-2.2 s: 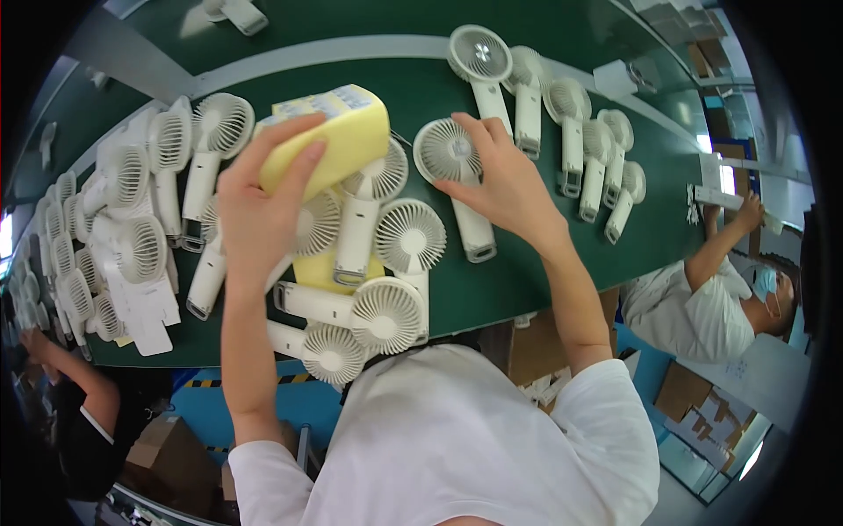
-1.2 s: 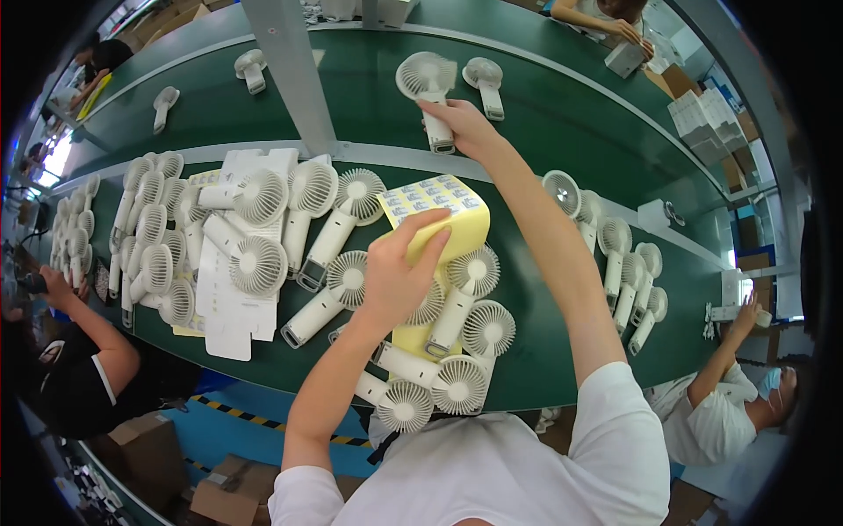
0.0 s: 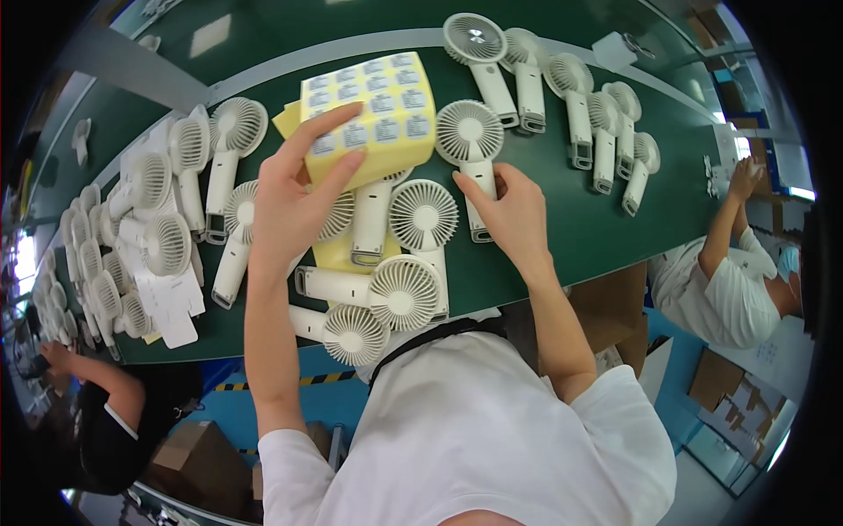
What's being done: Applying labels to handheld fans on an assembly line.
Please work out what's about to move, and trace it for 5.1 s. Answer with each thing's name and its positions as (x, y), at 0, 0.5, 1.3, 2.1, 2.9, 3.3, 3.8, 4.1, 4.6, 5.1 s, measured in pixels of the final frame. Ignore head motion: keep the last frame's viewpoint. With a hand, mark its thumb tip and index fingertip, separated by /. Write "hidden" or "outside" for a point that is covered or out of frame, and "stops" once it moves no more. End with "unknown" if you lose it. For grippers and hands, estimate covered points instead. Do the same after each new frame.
yellow label sheet: (369, 116) (368, 143) (344, 120) (351, 122) (317, 98) (311, 102) (301, 96) (296, 98) (294, 93) (297, 89)
white handheld fan: (474, 160) (470, 159) (464, 157) (464, 157) outside outside stops
white handheld fan: (171, 31) (171, 31) (171, 31) (171, 31) (171, 31) (207, 2) outside outside (521, 98) (511, 123)
left hand: (361, 151)/(356, 110) (366, 162)/(362, 136) (335, 138)/(324, 111) (338, 138)/(327, 110) (326, 130)/(309, 104) (319, 136)/(301, 114) (298, 125)/(279, 109) (295, 123)/(278, 104) (283, 118)/(270, 91) (301, 122)/(294, 91)
right hand: (465, 182)/(485, 174) (386, 150)/(380, 131) (458, 128)/(465, 123) (461, 125)/(461, 98) outside (229, 17)/(246, 11) (263, 13)/(262, 14) (406, 26)/(391, 23) (508, 150)/(481, 127) (513, 161)/(475, 148)

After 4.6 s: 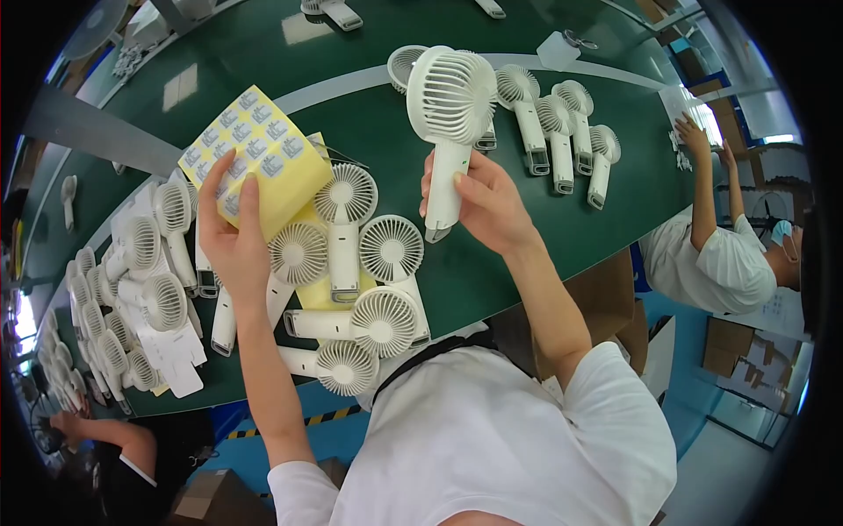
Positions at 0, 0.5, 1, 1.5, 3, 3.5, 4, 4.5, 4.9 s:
yellow label sheet: (257, 155) (259, 151) (281, 155) (311, 189) (285, 169) (248, 170) (231, 163) (237, 166) (266, 159)
white handheld fan: (449, 131) (448, 155) (428, 173) (409, 157) (409, 157) (345, 74) (305, 13) stops
white handheld fan: (89, 171) (89, 171) (89, 171) (89, 171) (89, 171) (89, 171) (184, 78) (230, 62) (429, 115)
left hand: (251, 180)/(236, 156) (267, 182)/(257, 154) (303, 190)/(285, 148) (316, 202)/(316, 177) (286, 187)/(285, 166) (267, 184)/(258, 164) (253, 182)/(239, 161) (255, 181)/(248, 161) (267, 180)/(256, 149)
right hand: (456, 177)/(429, 159) (462, 187)/(428, 180) (433, 192)/(438, 187) (348, 193)/(334, 171) (421, 142)/(415, 122) (323, 80)/(326, 37) (197, 89)/(217, 75) (289, 74)/(291, 72) (424, 147)/(420, 130)

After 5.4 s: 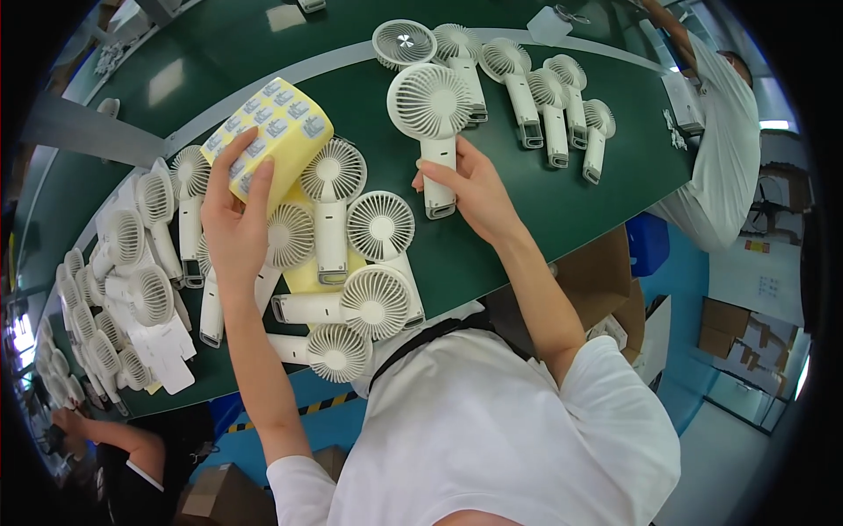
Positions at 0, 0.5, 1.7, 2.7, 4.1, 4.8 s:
yellow label sheet: (270, 135) (300, 145) (283, 158) (267, 139) (233, 147) (265, 135)
white handheld fan: (433, 129) (413, 158) (413, 158) (383, 136) outside outside
white handheld fan: (59, 173) (59, 173) (59, 173) (59, 173) (300, 4) (434, 99)
left hand: (267, 163)/(252, 130) (299, 174)/(296, 147) (261, 163)/(262, 152) (257, 157)/(253, 139) (222, 166)/(219, 148) (258, 162)/(244, 138)
right hand: (426, 164)/(423, 146) (425, 164)/(440, 146) (414, 128)/(415, 123) (390, 145)/(370, 85) (336, 35)/(328, 33) (432, 132)/(421, 120)

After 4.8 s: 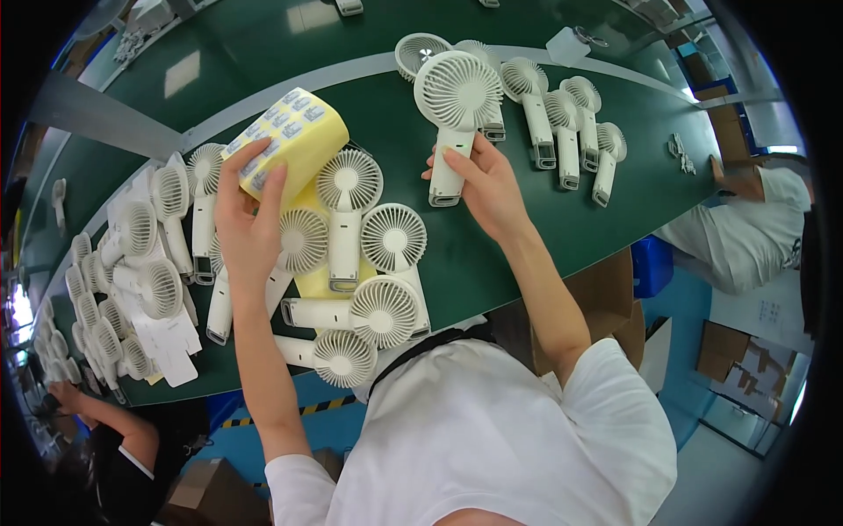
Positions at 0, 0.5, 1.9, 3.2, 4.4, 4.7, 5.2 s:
yellow label sheet: (287, 139) (319, 161) (307, 150) (304, 143) (310, 153) (248, 144) (250, 156)
white handheld fan: (456, 120) (413, 164) (431, 163) (298, 24) hidden hidden hidden
left hand: (279, 166)/(266, 141) (304, 174)/(300, 157) (300, 175)/(283, 145) (302, 168)/(288, 143) (321, 180)/(308, 145) (235, 153)/(213, 137) (238, 148)/(218, 134)
right hand: (450, 149)/(440, 135) (417, 172)/(428, 150) (431, 129)/(433, 124) (311, 1)/outside (360, 150)/(354, 134) (358, 169)/(362, 160) (358, 172)/(362, 163)

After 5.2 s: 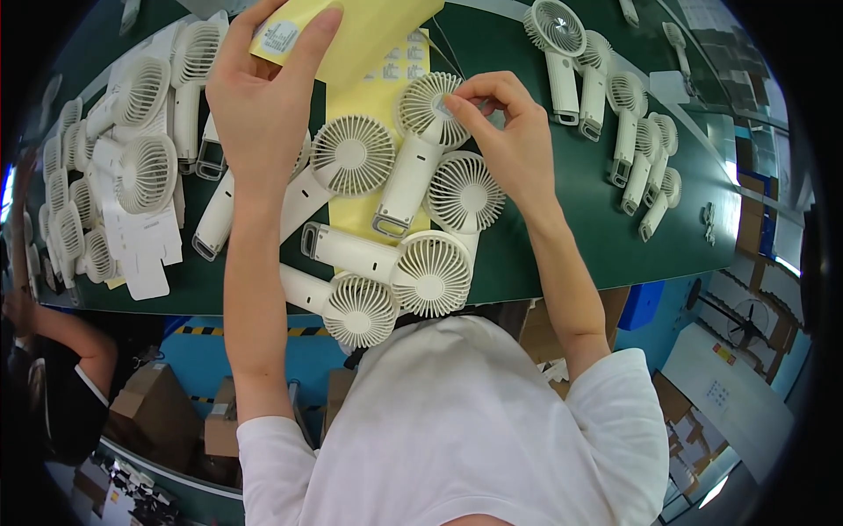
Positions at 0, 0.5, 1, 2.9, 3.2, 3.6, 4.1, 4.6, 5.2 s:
yellow label sheet: (345, 29) (346, 33) (353, 19) (338, 0) (337, 1) (336, 5) outside (276, 8) (315, 0)
white handheld fan: (421, 139) (421, 139) (429, 131) (497, 0) outside outside outside outside outside
left hand: (338, 12)/outside (342, 11)/outside (342, 19)/outside (316, 20)/outside (315, 20)/outside (321, 27)/(284, 0) (320, 31)/(284, 4) (274, 51)/(233, 26) (275, 15)/outside
right hand: (450, 104)/(456, 97) (448, 105)/(454, 99) (432, 112)/(478, 69) (479, 9)/(484, 11) (469, 4)/(475, 5) outside outside outside (512, 75)/(515, 66)

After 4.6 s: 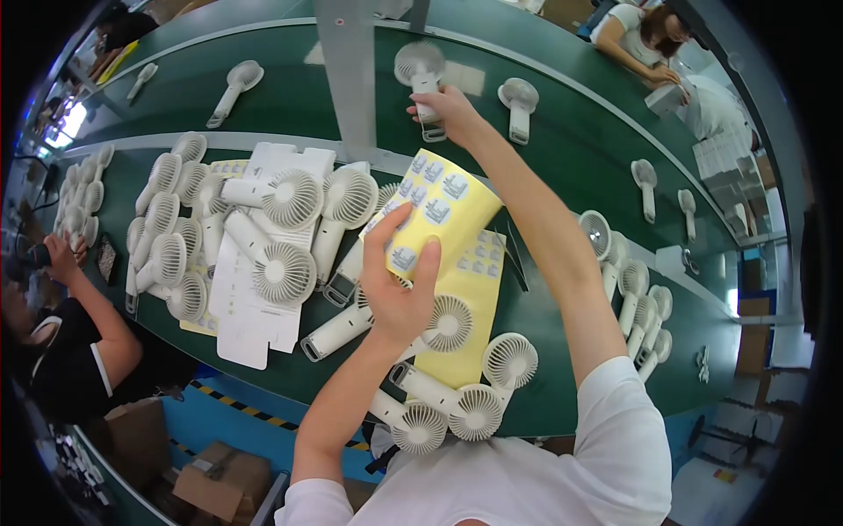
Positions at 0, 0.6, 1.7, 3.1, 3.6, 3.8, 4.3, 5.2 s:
yellow label sheet: (439, 210) (464, 216) (512, 262) (498, 266) (492, 265) (494, 267) (495, 252) (478, 249)
white handheld fan: (423, 83) (607, 280) (582, 323) (548, 315) (548, 315) (548, 315) (544, 309) hidden
left hand: (431, 244)/(406, 206) (443, 222)/(423, 190) (496, 285)/(501, 253) (482, 265)/(482, 245) (477, 262)/(477, 242) (479, 265)/(479, 245) (479, 257)/(477, 235) (473, 228)/(469, 203)
right hand: (416, 94)/(423, 90) (556, 273)/(559, 265) (560, 334)/(556, 317) (564, 287)/(566, 283) (563, 289)/(565, 286) (562, 290)/(564, 286) (541, 298)/(566, 252) (508, 399)/(528, 389)

